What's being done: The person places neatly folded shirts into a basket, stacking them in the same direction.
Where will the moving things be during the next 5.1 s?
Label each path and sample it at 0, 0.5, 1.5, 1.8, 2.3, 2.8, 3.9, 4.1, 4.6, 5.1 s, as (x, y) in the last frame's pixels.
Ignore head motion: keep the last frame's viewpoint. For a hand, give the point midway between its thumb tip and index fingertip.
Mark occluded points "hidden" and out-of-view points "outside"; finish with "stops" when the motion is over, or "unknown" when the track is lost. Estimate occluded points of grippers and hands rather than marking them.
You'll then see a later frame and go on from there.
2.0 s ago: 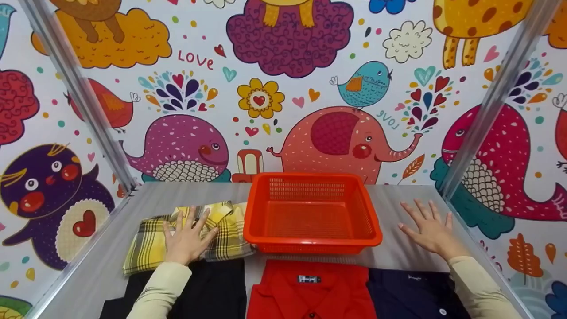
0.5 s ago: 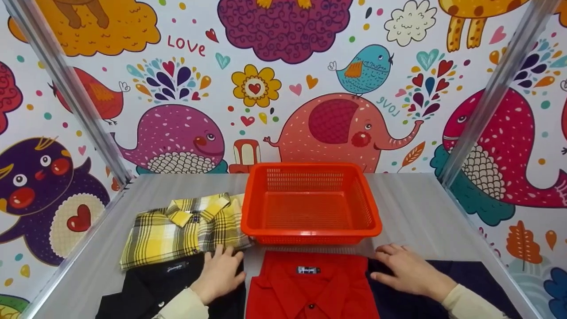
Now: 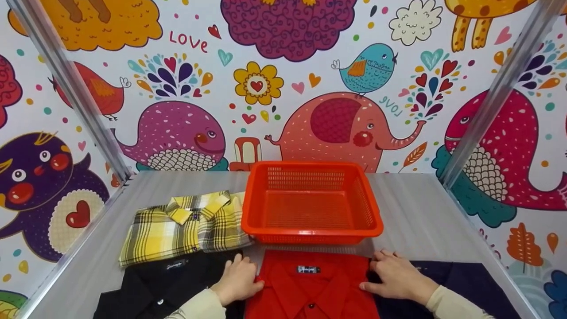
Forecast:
red folded shirt: (311, 296) (311, 295) (306, 293) (305, 292) (305, 289) (309, 287) (312, 244) (314, 233) (316, 208) (313, 190)
left hand: (258, 287) (264, 288) (261, 285) (261, 288) (261, 282) (266, 280) (265, 236) (266, 225) (269, 199) (270, 182)
right hand: (365, 286) (359, 291) (355, 289) (355, 290) (350, 278) (355, 274) (368, 236) (369, 225) (369, 199) (361, 178)

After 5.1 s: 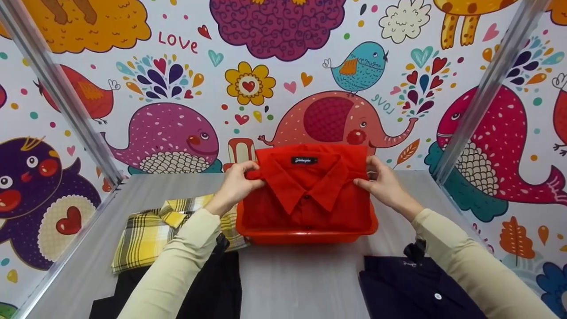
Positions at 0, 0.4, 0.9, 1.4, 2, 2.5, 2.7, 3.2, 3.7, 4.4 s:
red folded shirt: (307, 190) (303, 191) (302, 199) (302, 204) (300, 212) stops
left hand: (264, 183) (262, 184) (262, 195) (264, 204) (259, 193) (247, 197) (242, 197) (226, 211) (215, 226) (234, 255)
right hand: (355, 177) (350, 177) (346, 188) (342, 195) (348, 200) (358, 199) (363, 198) (374, 206) (385, 218) (404, 235)

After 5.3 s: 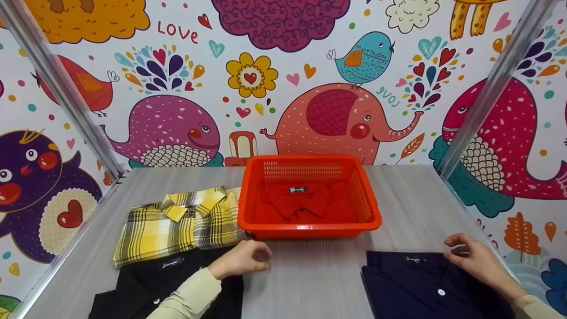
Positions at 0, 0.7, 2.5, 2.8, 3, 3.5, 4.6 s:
navy folded shirt: (436, 287) (436, 287) (413, 287) (404, 286) (402, 285) (399, 284) (385, 286)
left hand: (269, 268) (294, 274) (337, 294) (340, 291) (340, 286) (341, 278) (327, 273)
right hand: (444, 254) (483, 277) (464, 285) unknown

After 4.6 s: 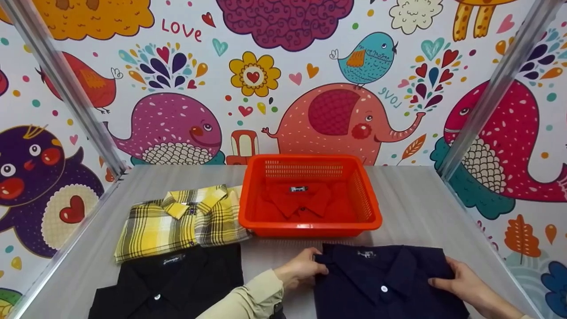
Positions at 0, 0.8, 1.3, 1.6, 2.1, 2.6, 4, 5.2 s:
navy folded shirt: (384, 284) (374, 286) (364, 283) (360, 278) (348, 256) (335, 229) (315, 186) (312, 196)
left hand: (327, 272) (318, 271) (311, 269) (306, 265) (295, 243) (282, 214) (266, 176) (263, 188)
right hand: (429, 273) (418, 275) (412, 271) (409, 269) (397, 256) (383, 231) (358, 178) (358, 195)

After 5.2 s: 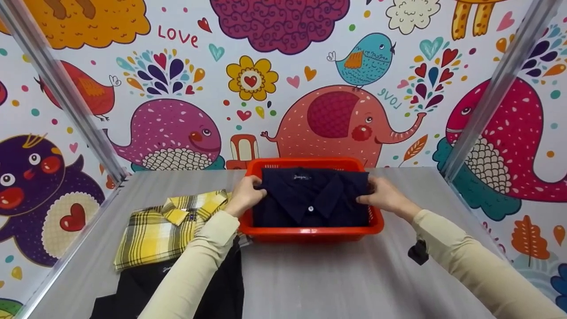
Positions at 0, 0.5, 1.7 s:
left hand: (262, 192) (240, 200) (209, 239)
right hand: (359, 198) (365, 208) (331, 251)

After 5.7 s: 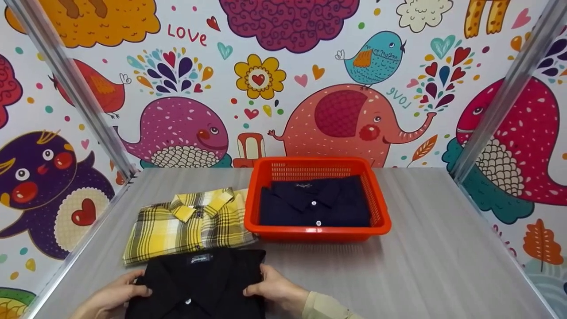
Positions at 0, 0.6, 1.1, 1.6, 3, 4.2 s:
black folded shirt: (198, 291) (207, 283) (223, 270) (252, 251) (321, 185) (315, 201)
right hand: (244, 288) (251, 275) (270, 260) (303, 240) (368, 179) (373, 186)

